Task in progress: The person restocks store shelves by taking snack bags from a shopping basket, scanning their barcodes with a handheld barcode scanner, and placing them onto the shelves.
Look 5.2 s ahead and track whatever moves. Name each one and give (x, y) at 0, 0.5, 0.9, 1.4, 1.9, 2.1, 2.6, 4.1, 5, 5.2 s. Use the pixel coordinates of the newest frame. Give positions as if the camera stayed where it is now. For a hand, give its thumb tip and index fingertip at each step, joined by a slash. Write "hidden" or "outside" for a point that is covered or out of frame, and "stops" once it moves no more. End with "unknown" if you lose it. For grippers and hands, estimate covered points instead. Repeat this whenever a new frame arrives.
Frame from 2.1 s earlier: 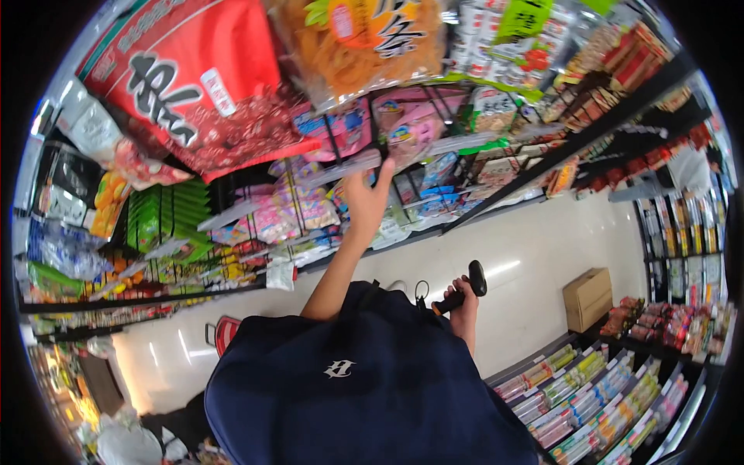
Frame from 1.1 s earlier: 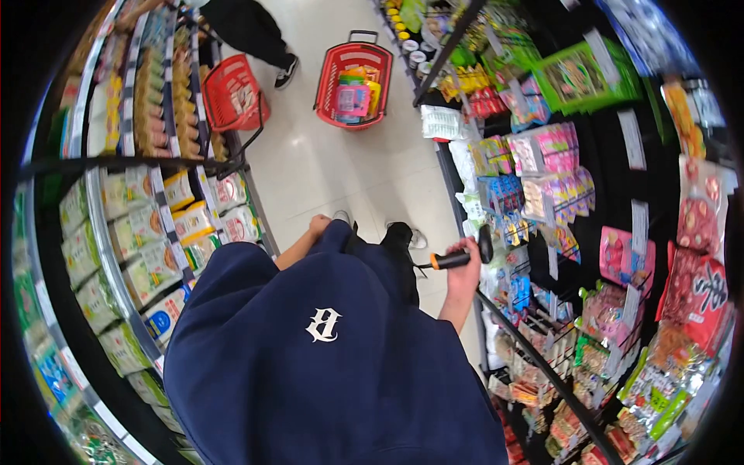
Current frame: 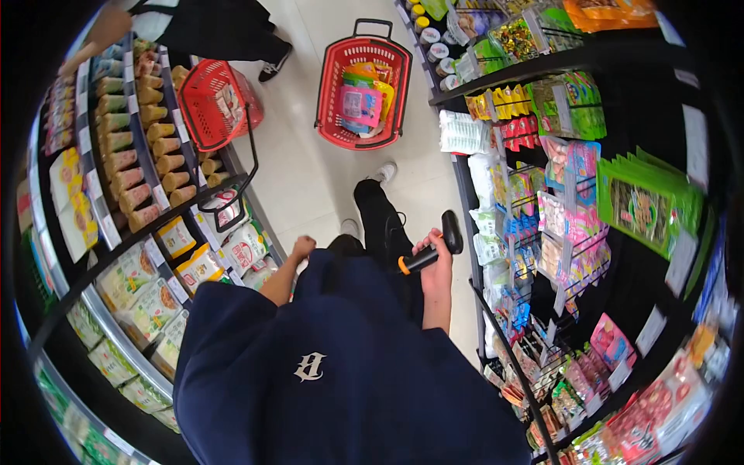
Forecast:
black handheld barcode scanner: (437, 245) (424, 237) (400, 232) (403, 228) (396, 251) (399, 277) (405, 386) (512, 400) (524, 389) (524, 388)
pink snack bag: (360, 106) (361, 103) (357, 104) (337, 128) (348, 157) (372, 170) (410, 363) (571, 370) (585, 372) (585, 374)
left hand: (315, 239)/(314, 243) (377, 119)/(373, 120) (370, 127)/(369, 116) (341, 147)/(338, 136) (337, 166)/(339, 163) (358, 189)/(365, 183) (392, 377)/(401, 379) (580, 379)/(581, 373) (593, 379)/(598, 377) (596, 381)/(603, 377)
right hand: (433, 236)/(434, 232) (422, 228)/(419, 229) (400, 227)/(395, 226) (401, 217)/(399, 216) (384, 245)/(388, 242) (387, 271)/(392, 266) (391, 379)/(395, 377) (513, 396)/(516, 392) (525, 388)/(528, 383) (524, 387)/(526, 382)

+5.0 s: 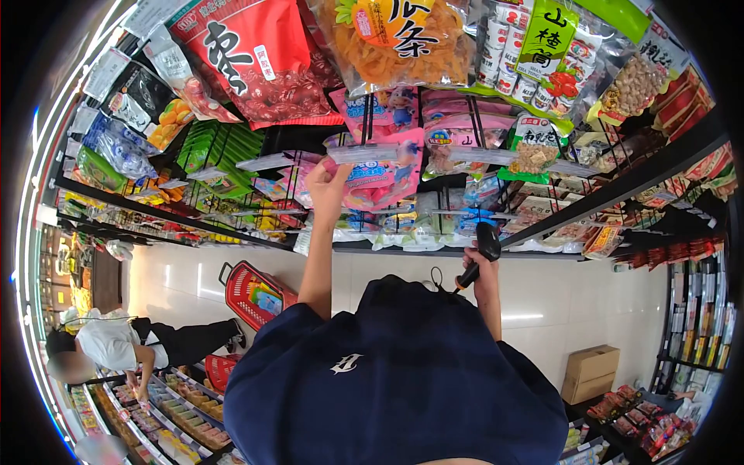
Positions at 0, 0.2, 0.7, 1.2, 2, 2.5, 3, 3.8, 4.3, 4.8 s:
black handheld barcode scanner: (482, 250) (479, 251) (496, 255) (485, 270) (393, 322) (332, 366) (256, 365) (244, 341) (253, 340) (273, 341)
pink snack bag: (372, 171) (371, 171) (371, 164) (373, 127) stops
left hand: (351, 164)/(349, 156) (345, 160)/(342, 150) (350, 149)/(344, 142) (354, 141)/(346, 144) (326, 385)/(326, 381) (324, 433)/(324, 431) (259, 409)/(260, 406) (226, 351)/(229, 350) (244, 333)/(246, 333) (273, 306)/(273, 308)
right hand: (471, 251)/(474, 243) (468, 254)/(470, 246) (485, 254)/(489, 247) (474, 270)/(478, 263) (385, 329)/(385, 323) (326, 371)/(326, 365) (251, 369)/(254, 366) (240, 338)/(243, 338) (250, 342)/(254, 343) (270, 343)/(274, 345)

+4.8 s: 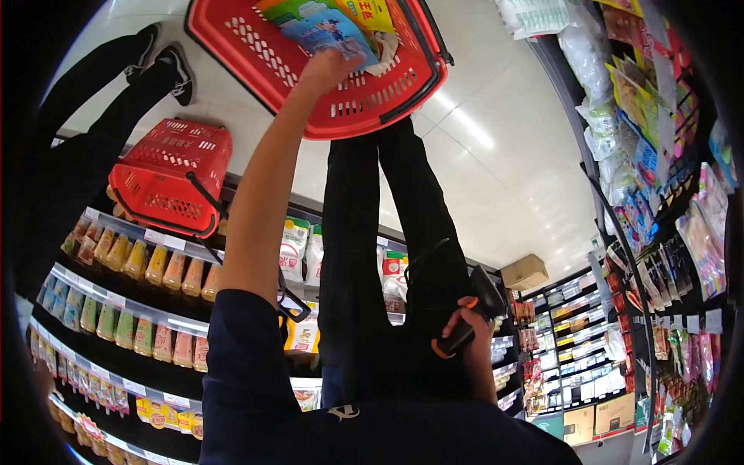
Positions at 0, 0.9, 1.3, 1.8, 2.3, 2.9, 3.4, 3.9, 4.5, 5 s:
black handheld barcode scanner: (475, 309) (494, 334) (504, 361) (506, 364) (499, 351) (576, 359) (615, 345) (642, 327) (635, 316) (625, 312)
blue snack bag: (329, 33) (290, 99) (300, 450) (567, 439) (614, 427) (694, 400) (696, 398) (695, 400) hidden hidden
left hand: (353, 57)/(341, 58) (304, 170)/(303, 138) outside outside/(577, 451) (623, 450)/(628, 437) unknown
right hand: (466, 312)/(461, 303) (498, 327)/(489, 318) (497, 364)/(493, 355) (513, 364)/(507, 359) (509, 348)/(505, 347) (582, 355)/(579, 356) (621, 340)/(618, 342) (647, 324)/(644, 325) (640, 312)/(638, 314) (631, 309)/(629, 310)

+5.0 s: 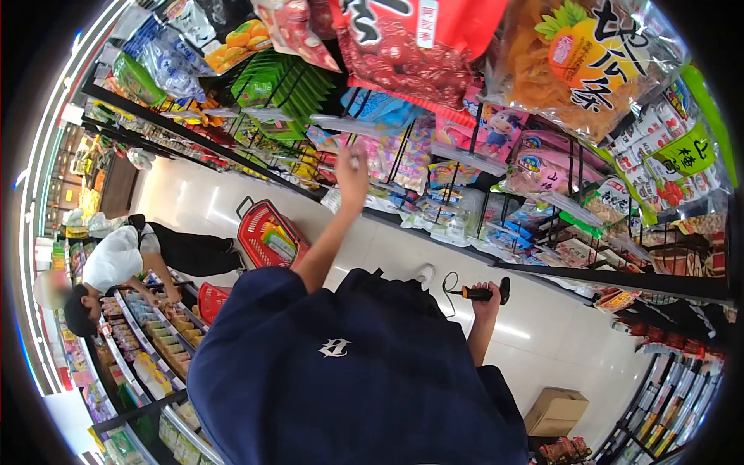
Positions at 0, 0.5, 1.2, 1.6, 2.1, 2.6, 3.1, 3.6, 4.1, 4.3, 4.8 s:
black handheld barcode scanner: (489, 292) (424, 281) (296, 289) (271, 253) (274, 262) (261, 286) (260, 279) (229, 255) (227, 272) (237, 304) (271, 366)
green snack bag: (280, 244) (280, 244) (280, 244) (280, 244) (280, 244) (281, 248) (268, 259) (240, 267) (216, 252) (208, 272) (248, 343)
left hand: (367, 156)/(366, 153) (311, 306)/(313, 305) (292, 348)/(295, 349) (270, 329)/(274, 332) (260, 251)/(263, 254) (270, 244)/(270, 236) (258, 266)/(259, 259) (231, 265)/(233, 263) (202, 257)/(202, 248) (192, 280)/(191, 267) (224, 340)/(235, 328)
right hand: (490, 282)/(489, 286) (418, 272)/(420, 277) (288, 286)/(292, 286) (266, 253)/(270, 254) (272, 261)/(274, 264) (260, 283)/(264, 287) (261, 275)/(262, 275) (223, 259)/(230, 256) (221, 280)/(226, 278) (230, 309)/(237, 309) (262, 368)/(265, 367)

